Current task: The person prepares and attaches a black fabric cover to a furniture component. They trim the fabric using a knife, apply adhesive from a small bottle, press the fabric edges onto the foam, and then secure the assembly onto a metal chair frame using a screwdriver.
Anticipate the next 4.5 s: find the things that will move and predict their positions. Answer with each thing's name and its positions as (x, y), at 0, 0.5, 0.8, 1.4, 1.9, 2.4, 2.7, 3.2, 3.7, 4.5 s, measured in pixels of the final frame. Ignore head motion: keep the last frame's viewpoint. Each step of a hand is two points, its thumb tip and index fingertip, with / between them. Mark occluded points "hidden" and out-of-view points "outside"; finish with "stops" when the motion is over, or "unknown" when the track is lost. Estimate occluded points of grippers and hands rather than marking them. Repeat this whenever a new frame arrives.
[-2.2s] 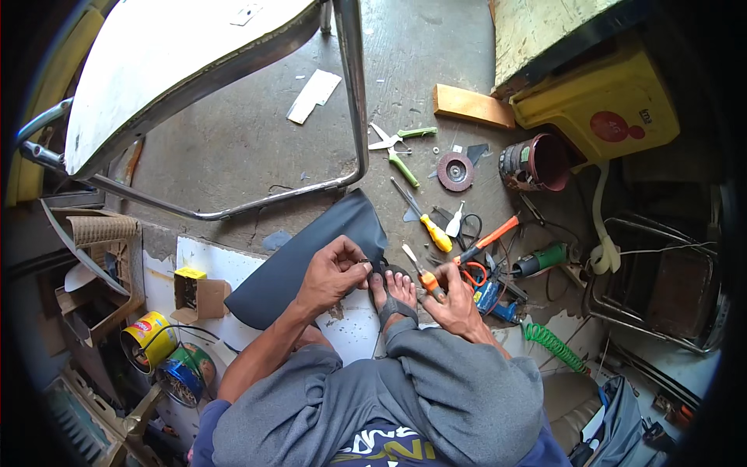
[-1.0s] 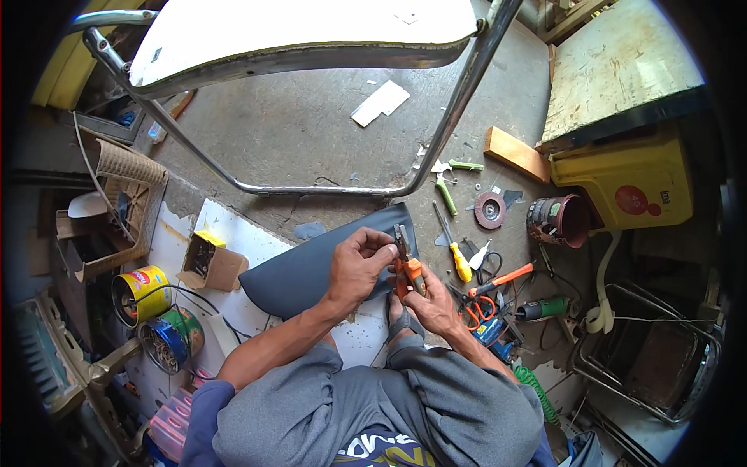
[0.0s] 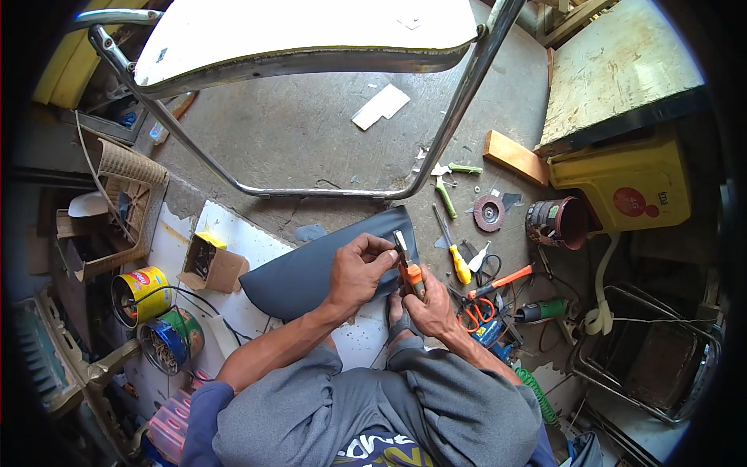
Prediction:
orange-handled pliers: (409, 269) (409, 265) (406, 267) (401, 272) (401, 276) (447, 303) hidden hidden hidden (458, 299)
backrest panel with black fabric cover: (321, 265) (321, 265) (321, 265) (321, 265) (321, 265) (321, 265) (321, 265) (326, 260) (333, 284) (330, 297)
left hand: (392, 253)/(390, 250) (387, 248)/(390, 244) (385, 250)/(383, 243) (382, 256)/(375, 246) (381, 257)/(375, 250) (394, 273)/(387, 267) (405, 296)/(401, 266) (379, 282)/(384, 263) (385, 279)/(397, 270) (389, 304)/(392, 292)
right hand: (408, 293)/(408, 279) (408, 294)/(401, 269) (408, 296)/(403, 273) (406, 300)/(401, 278) (408, 303)/(403, 288) (429, 308)/(443, 287) (425, 283)/(424, 280) (412, 291)/(413, 286) (406, 301)/(405, 291) (413, 298)/(413, 291)

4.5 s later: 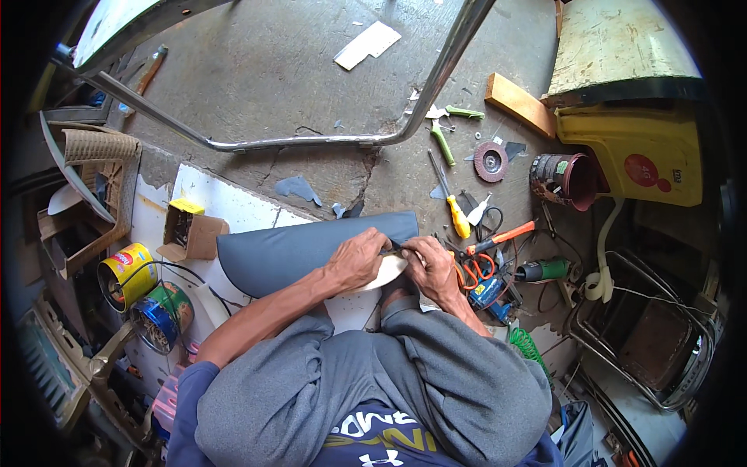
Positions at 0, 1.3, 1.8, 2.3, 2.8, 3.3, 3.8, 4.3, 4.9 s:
backrest panel with black fabric cover: (317, 253) (322, 234) (324, 230) (326, 228) stops
small white glue bottle: (477, 212) (477, 212) (480, 208) (473, 228) (411, 228) (411, 224) (414, 223) (416, 226) (412, 231)
left hand: (381, 260)/(384, 246) (379, 206)/(385, 202) (385, 212)/(384, 203) stops
right hand: (407, 254)/(407, 246) (401, 228)/(394, 212) (477, 208)/(491, 213) (470, 226)/(476, 224) (407, 235)/(414, 223) (406, 230)/(412, 220) (409, 228)/(415, 217) (411, 231)/(417, 222) (408, 235)/(413, 225)

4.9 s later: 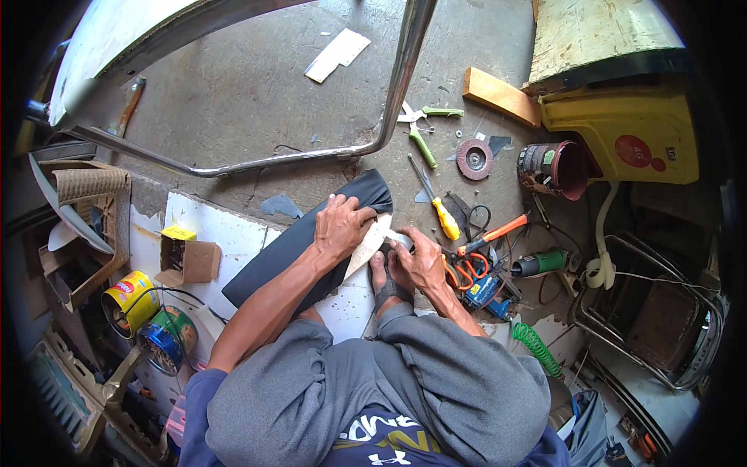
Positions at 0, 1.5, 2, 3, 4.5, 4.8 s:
small white glue bottle: (398, 239) (384, 240) (384, 240) hidden (462, 225) (462, 225)
left hand: (372, 222)/(371, 214) (366, 219)/(371, 212) (366, 219)/(371, 212) (361, 235)/(372, 218) (362, 225)/(356, 221) (379, 229)/(370, 213)
right hand: (396, 243)/(401, 232) (384, 243)/(389, 230) (384, 242)/(389, 230) (448, 234)/(458, 216) (387, 251)/(391, 233) (399, 228)/(403, 228)

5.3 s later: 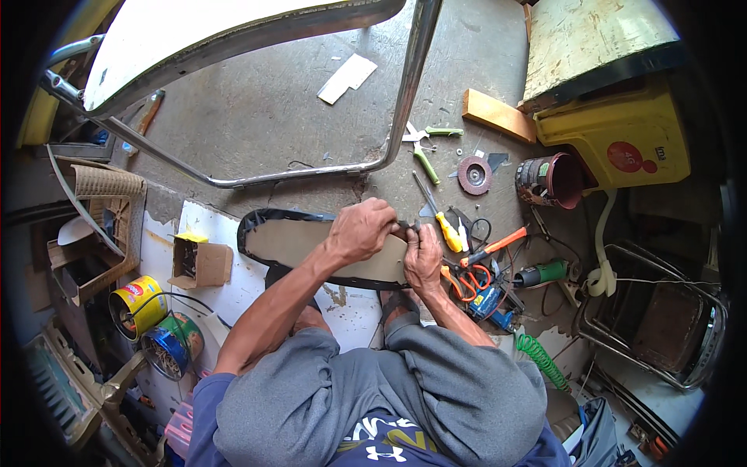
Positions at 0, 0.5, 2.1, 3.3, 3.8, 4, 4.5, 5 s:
backrest panel with black fabric cover: (330, 249) (333, 258) (317, 282) (334, 292) (318, 260) (320, 256) (330, 255) (330, 256)
left hand: (393, 228)/(390, 220) (375, 248)/(388, 237) (367, 287)/(364, 277) (368, 260)/(360, 258) (386, 274)/(386, 257) (395, 275)/(393, 263) (399, 275)/(396, 271) (395, 275)/(392, 272)
right hand: (409, 233)/(412, 230) (404, 252)/(398, 236) (386, 288)/(375, 274) (387, 271)/(377, 266) (388, 266)/(380, 262) (396, 270)/(388, 268) (413, 278)/(403, 277) (483, 319)/(494, 298)

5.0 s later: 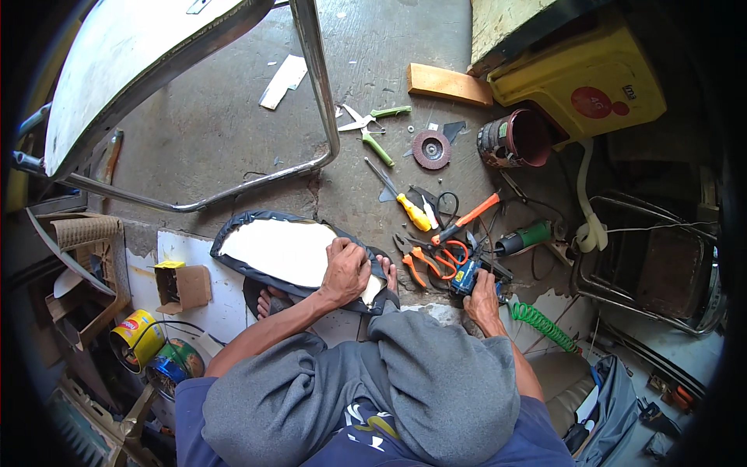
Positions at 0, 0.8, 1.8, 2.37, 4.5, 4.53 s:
backrest panel with black fabric cover: (299, 257) (319, 256) (323, 266) (316, 284) (308, 269) (316, 270)
left hand: (367, 265)/(363, 262) (349, 263)/(367, 213) (336, 230)/(334, 231) (341, 243)/(341, 228) (283, 271)/(260, 265) (288, 269)/(264, 263)
right hand: (471, 294)/(478, 271) (387, 278)/(382, 258) (373, 226)/(373, 219) (384, 234)/(376, 227) (324, 224)/(324, 213) (326, 219)/(326, 207)

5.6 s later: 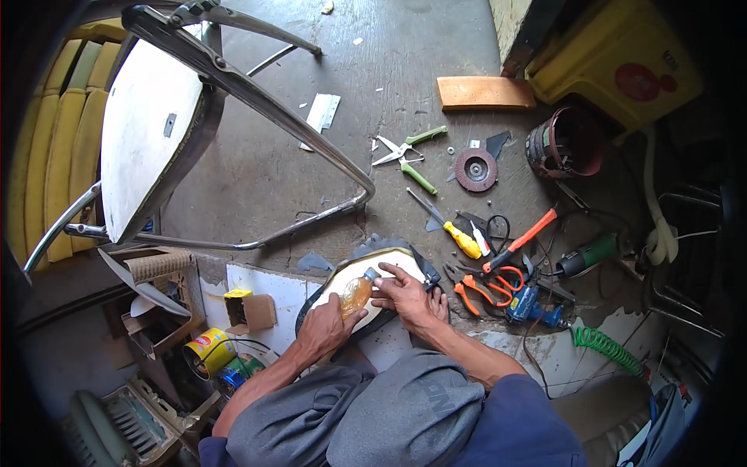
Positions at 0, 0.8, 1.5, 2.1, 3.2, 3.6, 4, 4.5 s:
backrest panel with black fabric cover: (364, 292) (364, 292) (364, 297) (354, 304) (361, 305) (359, 308) stops
clear plastic bottle of amber adhesive: (351, 299) (345, 299) (282, 269) (282, 273) (282, 273) (282, 273) (282, 273) (291, 266)
left hand: (365, 312)/(335, 310) (354, 312)/(330, 309) (306, 276)/(288, 266) (332, 293)/(328, 289) (331, 296)/(334, 296) (331, 297)/(333, 296) (331, 295)/(332, 294) (302, 279)/(285, 271)
right hand: (378, 280)/(379, 266) (369, 286)/(365, 273) (406, 291)/(426, 262) (366, 303)/(375, 263) (359, 326)/(345, 297) (379, 299)/(379, 264) (390, 290)/(394, 259) (350, 281)/(347, 253)

